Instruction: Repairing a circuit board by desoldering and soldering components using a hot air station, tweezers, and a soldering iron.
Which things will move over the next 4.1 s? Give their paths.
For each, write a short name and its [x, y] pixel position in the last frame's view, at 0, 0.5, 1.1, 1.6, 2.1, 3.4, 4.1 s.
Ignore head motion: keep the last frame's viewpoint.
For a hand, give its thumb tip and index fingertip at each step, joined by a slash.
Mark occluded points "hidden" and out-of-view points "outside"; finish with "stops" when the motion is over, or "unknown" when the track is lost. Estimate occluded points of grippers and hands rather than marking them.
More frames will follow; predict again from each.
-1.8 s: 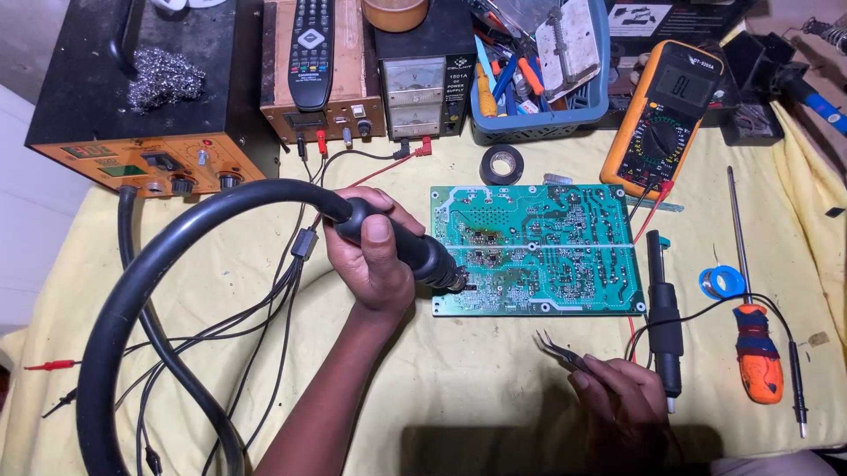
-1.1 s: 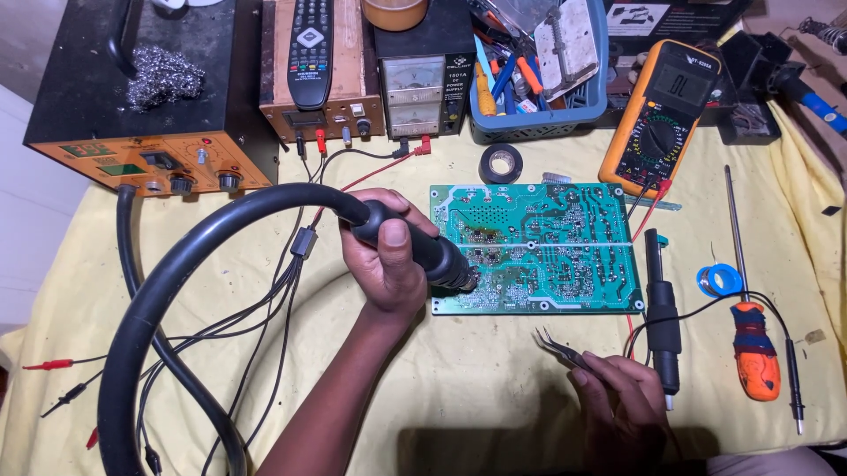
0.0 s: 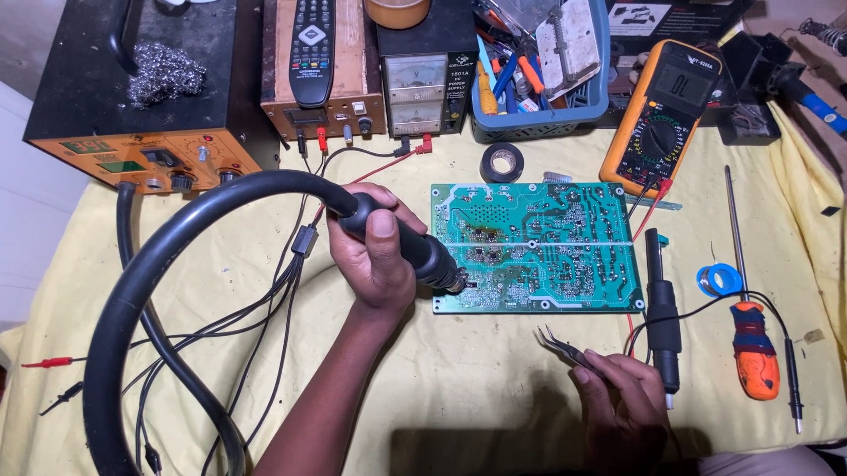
left hand: [382, 213]/[387, 202] [394, 219]/[397, 206] [401, 223]/[403, 207] [397, 218]/[400, 204] [389, 213]/[393, 201] [397, 220]/[397, 207] [398, 219]/[401, 205]

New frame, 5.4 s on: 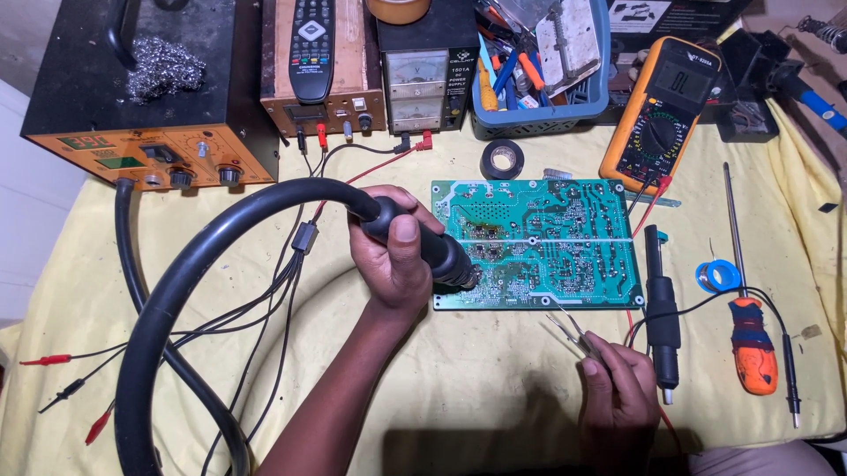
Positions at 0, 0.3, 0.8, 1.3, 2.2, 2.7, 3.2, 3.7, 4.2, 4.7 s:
black hot air gun with hose: [423, 243] [425, 243] [416, 239] [409, 238] [427, 243] [411, 239] [406, 241] [406, 239] [406, 238] [412, 242]
curved metal tweezers: [581, 341] [592, 345] [610, 344] [609, 343] [607, 344] [597, 340] [495, 327] [496, 321] [495, 320] [508, 322]
left hand: [408, 217]/[407, 203] [408, 219]/[407, 204] [397, 213]/[397, 201] [388, 211]/[390, 200] [411, 219]/[409, 204] [388, 212]/[392, 199] [384, 213]/[388, 203] [384, 213]/[388, 200] [384, 214]/[388, 200] [391, 216]/[394, 202]
right hand: [589, 361]/[591, 338] [600, 363]/[595, 344] [608, 364]/[610, 339] [608, 364]/[607, 344] [603, 364]/[602, 346] [590, 362]/[587, 352] [492, 350]/[500, 323] [500, 344]/[502, 323] [498, 343]/[501, 324] [512, 346]/[514, 324]

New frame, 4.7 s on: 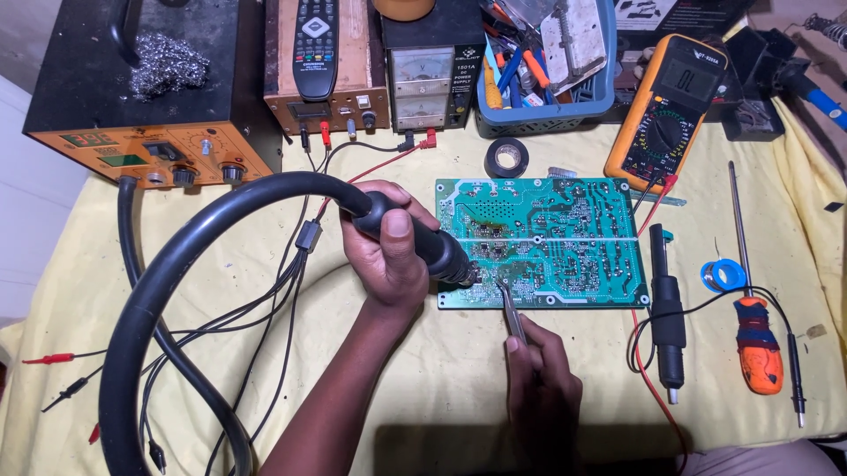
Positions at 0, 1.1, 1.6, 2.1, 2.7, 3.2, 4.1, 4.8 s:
curved metal tweezers: [512, 320] [529, 317] stops
left hand: [398, 213]/[400, 199] [406, 214]/[405, 202] [411, 216]/[409, 203] [390, 209]/[391, 197] [405, 213]/[404, 202] [419, 222]/[416, 208] [395, 214]/[395, 200] [418, 222]/[415, 206]
right hand: [517, 345]/[518, 322] [531, 343]/[529, 324] stops

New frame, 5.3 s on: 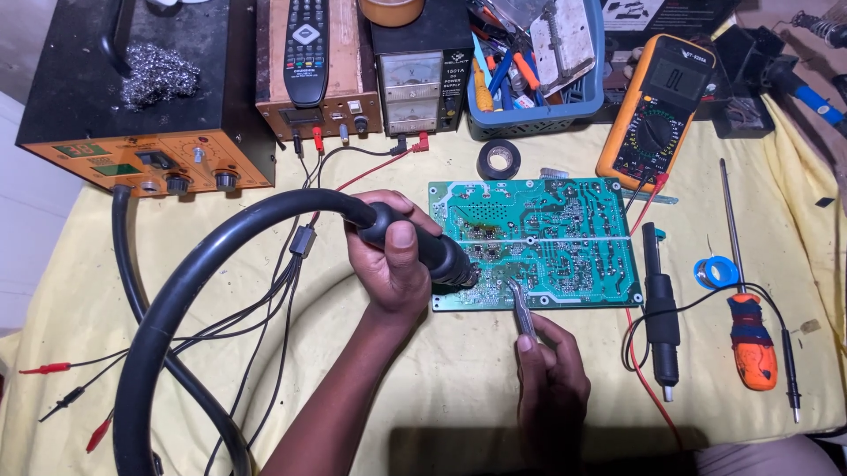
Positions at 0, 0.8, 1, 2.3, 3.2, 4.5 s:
black hot air gun with hose: [421, 245] [404, 242] [404, 241] [422, 245] [405, 242] [422, 245]
left hand: [404, 224]/[402, 208] [383, 215]/[384, 204] [382, 214]/[384, 204] [403, 223]/[402, 207] [385, 216]/[386, 203] [406, 222]/[405, 208]

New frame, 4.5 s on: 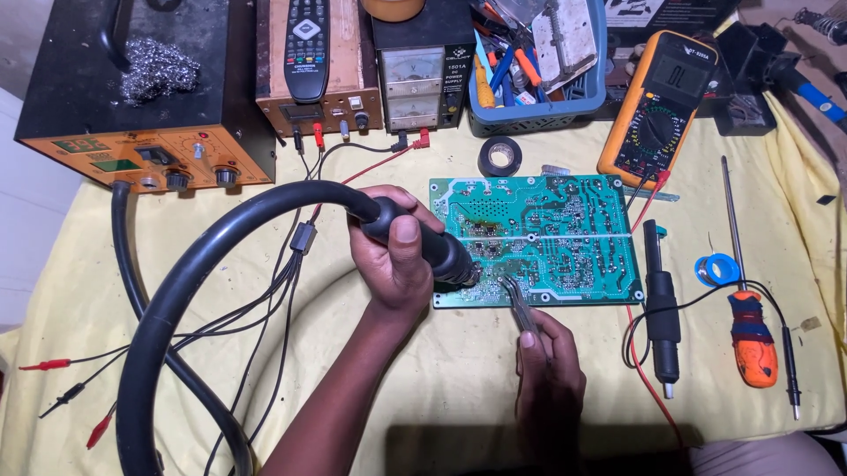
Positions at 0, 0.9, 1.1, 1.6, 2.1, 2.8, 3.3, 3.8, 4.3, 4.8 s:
black hot air gun with hose: [423, 242] [408, 237] [407, 235] [407, 239] [416, 242] [418, 240] [414, 240] [412, 239] [411, 239] [405, 237]
curved metal tweezers: [520, 312] [521, 313] [524, 313] [524, 313] [524, 313] [509, 321] [500, 310] [502, 310] [505, 311] [514, 310]
left hand: [408, 218]/[406, 205] [386, 209]/[387, 199] [385, 210]/[386, 200] [388, 212]/[389, 201] [398, 215]/[397, 204] [401, 217]/[400, 203] [394, 216]/[394, 202] [394, 216]/[394, 202] [391, 216]/[391, 202] [383, 213]/[385, 200]

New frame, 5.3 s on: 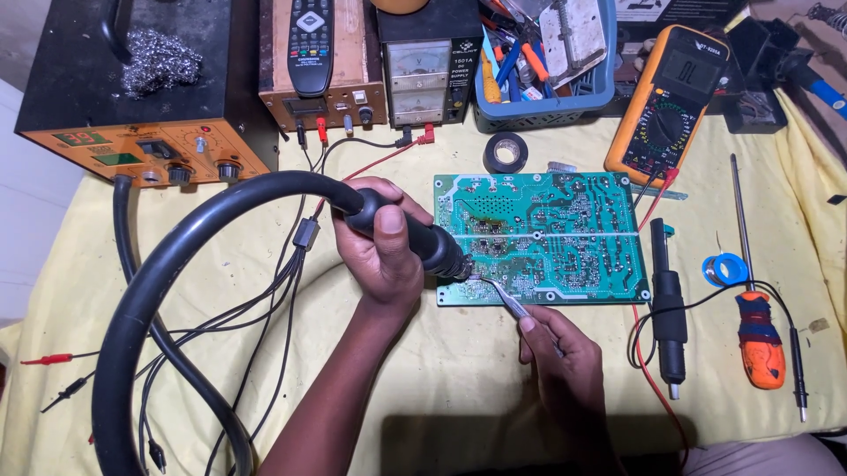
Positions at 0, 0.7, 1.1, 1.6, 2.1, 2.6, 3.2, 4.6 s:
black hot air gun with hose: [412, 234] [412, 234] [412, 234] [408, 233] [421, 237] [415, 235] [409, 232] [282, 219]
curved metal tweezers: [515, 307] [514, 304] [515, 303] [517, 301] [549, 307] [562, 313] [566, 310] [574, 298]
small black IC chip: [475, 276] [475, 276] [475, 276] [476, 275] [511, 279] [525, 284] [528, 283] [539, 276]
left hand: [390, 209]/[391, 195] [390, 210]/[391, 196] [390, 209]/[391, 198] [386, 209]/[387, 196] [402, 214]/[402, 200] [396, 209]/[396, 198] [386, 207]/[388, 196] [171, 217]/[220, 185]
right hand: [528, 321]/[509, 315] [527, 317]/[506, 310] [528, 316]/[507, 312] [532, 316]/[511, 312] [565, 325]/[545, 318] [578, 331]/[558, 324] [582, 330]/[563, 322] [588, 316]/[573, 306]

